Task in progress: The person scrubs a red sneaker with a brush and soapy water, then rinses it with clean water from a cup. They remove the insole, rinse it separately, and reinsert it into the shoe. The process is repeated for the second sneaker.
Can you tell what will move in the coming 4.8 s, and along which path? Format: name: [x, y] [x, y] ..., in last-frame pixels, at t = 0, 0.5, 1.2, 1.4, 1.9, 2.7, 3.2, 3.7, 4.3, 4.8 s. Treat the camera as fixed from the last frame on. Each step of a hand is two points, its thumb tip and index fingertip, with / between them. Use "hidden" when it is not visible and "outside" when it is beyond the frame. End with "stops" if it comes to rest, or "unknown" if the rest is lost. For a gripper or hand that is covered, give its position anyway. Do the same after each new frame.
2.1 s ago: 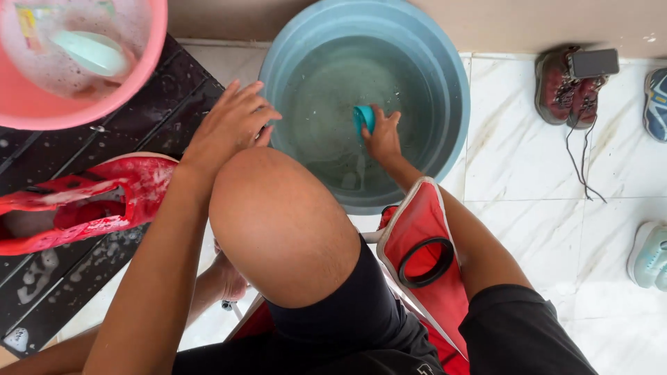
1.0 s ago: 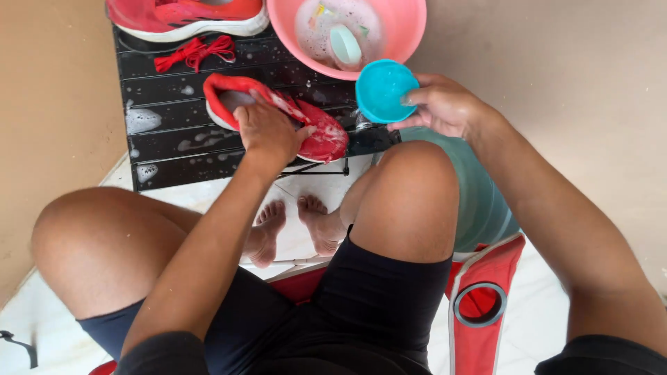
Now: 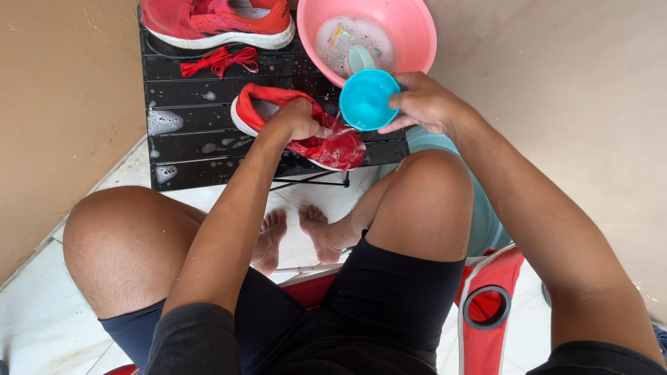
turquoise plastic cup: [370, 100] [383, 103] [314, 72] [310, 79] [312, 80] [344, 64] [365, 57] [322, 38] [391, 49] [390, 61]
red sneaker: [298, 128] [297, 130] [301, 135] [299, 129] [301, 135] [304, 134] [304, 138] [268, 97] [329, 111] [332, 116]
left hand: [332, 136]/[312, 121] [325, 121]/[309, 117] [337, 152]/[329, 114] [327, 190]/[350, 139] [307, 121]/[300, 127] [328, 137]/[342, 124] [345, 142]/[352, 114] [269, 62]/[270, 35] [331, 97]/[331, 92] [330, 107]/[332, 99]
right hand: [386, 108]/[371, 84] [402, 111]/[386, 90] [334, 75]/[317, 46] [328, 82]/[311, 49] [331, 85]/[310, 41] [354, 72]/[354, 29] [377, 57]/[379, 19] [322, 43]/[342, 18] [401, 82]/[442, 11] [395, 109]/[442, 28]

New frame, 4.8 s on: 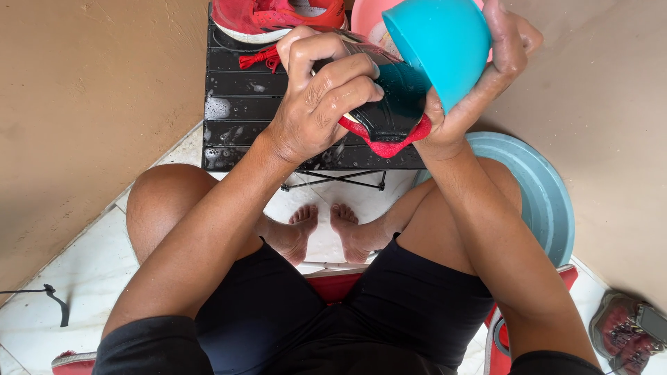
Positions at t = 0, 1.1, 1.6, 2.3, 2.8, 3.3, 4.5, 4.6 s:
turquoise plastic cup: [440, 48] [430, 53] [426, 54] [422, 57] [421, 58] [420, 61] stops
right hand: [440, 98]/[499, 15] [433, 70]/[484, 21] [432, 74]/[480, 20] [422, 80]/[479, 22] [419, 84]/[477, 24] [420, 82]/[474, 26] [420, 70]/[470, 31] [421, 68]/[468, 29]

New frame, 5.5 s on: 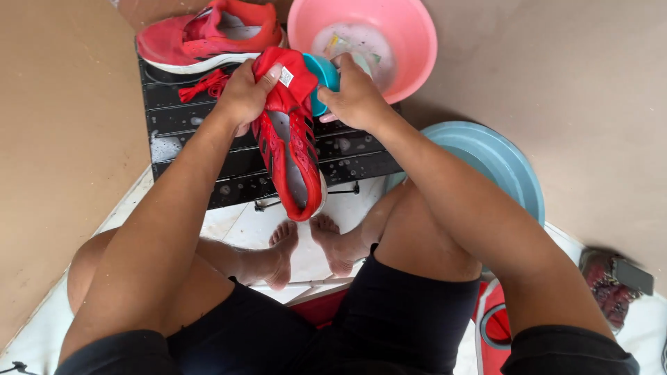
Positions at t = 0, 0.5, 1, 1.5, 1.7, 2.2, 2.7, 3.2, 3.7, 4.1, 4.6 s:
turquoise plastic cup: [322, 84] [322, 82] [453, 132] [452, 212] [445, 209] [433, 205] [416, 198] [390, 187] [390, 187] hidden hidden
red sneaker: [289, 135] [275, 140] [281, 137] [281, 137] [281, 137] [281, 137] [276, 153] [284, 156] [291, 154] [284, 152] [283, 159]
left hand: [280, 62]/[276, 64] [264, 74]/[243, 77] [357, 152]/[368, 132] [394, 159]/[412, 159] [399, 159]/[416, 156] [344, 144]/[348, 123] [267, 164]/[247, 136] [241, 136]/[228, 120] [288, 174]/[252, 114] [264, 175]/[255, 123] [258, 169]/[259, 133]
right hand: [320, 89]/[327, 70] [320, 69]/[341, 60] [477, 128]/[461, 132] [471, 214]/[468, 215] [458, 208]/[463, 207] [521, 129]/[509, 121] [265, 168]/[298, 162] [285, 141]/[312, 151] [301, 145]/[299, 111] [270, 111]/[275, 85] [284, 164]/[273, 163]

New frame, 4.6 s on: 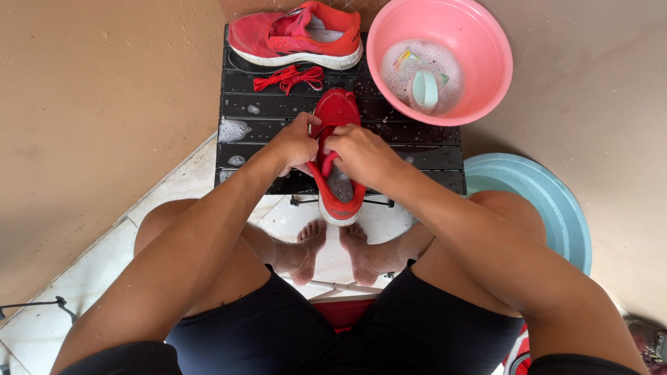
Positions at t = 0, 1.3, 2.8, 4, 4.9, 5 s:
red sneaker: [338, 156] [337, 140] [337, 145] [338, 146] [339, 63] [335, 60]
red sneaker: [295, 39] [295, 39] [295, 39] [254, 119] [264, 128] [265, 130]
left hand: [315, 160]/[321, 127] [328, 158]/[321, 159] [303, 103]/[302, 99] [281, 155]/[223, 83] [284, 152]/[236, 79] [284, 153]/[238, 79]
right hand: [339, 160]/[330, 157] [385, 173]/[342, 130] [314, 99]/[335, 98] [298, 140]/[326, 105] [333, 62]/[327, 50] [335, 61]/[326, 51]

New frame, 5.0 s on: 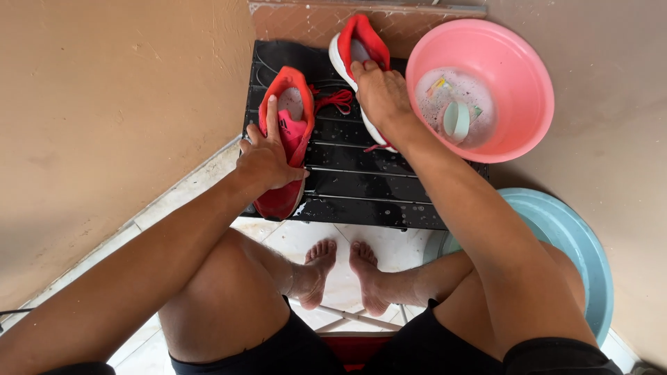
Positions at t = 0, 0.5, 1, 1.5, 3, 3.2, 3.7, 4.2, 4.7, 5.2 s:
red sneaker: [368, 83] [354, 66] [352, 68] stops
red sneaker: [283, 143] [284, 142] [282, 142] [302, 159] [374, 197] [375, 199] [375, 199] [377, 199] [377, 200] [385, 188]
left hand: [311, 177]/[271, 99] [309, 178]/[271, 99] [317, 172]/[273, 102] [316, 160]/[294, 139] [368, 183]/[366, 169] [376, 174]/[374, 163] [377, 174]/[373, 165] [383, 174]/[372, 166] [367, 179]/[374, 150] [382, 172]/[367, 169]
right hand: [368, 85]/[360, 74] [353, 85]/[348, 68] [362, 84]/[346, 67] [384, 193]/[386, 179] [392, 179]/[389, 170] [397, 179]/[394, 172] [386, 174]/[384, 168] [387, 172]/[386, 162] [389, 178]/[408, 157] [404, 168]/[400, 160]

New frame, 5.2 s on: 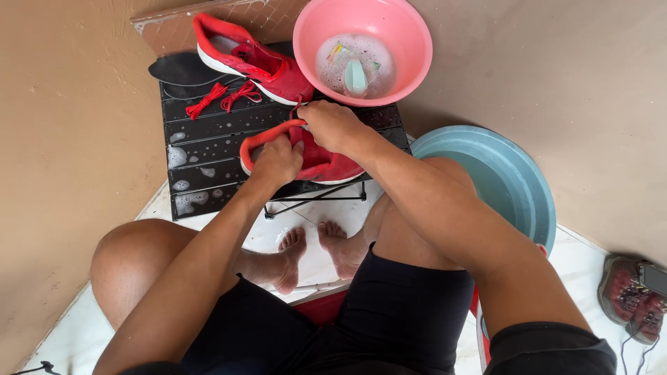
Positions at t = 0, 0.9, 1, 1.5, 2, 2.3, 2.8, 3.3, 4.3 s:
turquoise plastic cup: hidden [452, 189] [443, 193] [432, 190] [430, 118] [384, 85] [336, 37] [312, 32] [309, 20]
red sneaker: [304, 154] [301, 148] [301, 148] [301, 148] [306, 149] [286, 136] [276, 132] [267, 127] [281, 127]
left hand: [301, 142]/[291, 144] [427, 170]/[420, 164] [429, 169]/[421, 166] [439, 165]/[432, 159] [353, 183]/[347, 129] [342, 149]/[318, 96] [301, 85]/[270, 49] [267, 91]/[260, 43] [279, 104]/[274, 47]
right hand: [308, 129]/[304, 124] [451, 191]/[453, 197] [458, 195]/[457, 182] [439, 199]/[441, 186] [443, 129]/[436, 103] [398, 97]/[391, 67] [351, 53]/[340, 38] [325, 48]/[316, 23] [321, 37]/outside

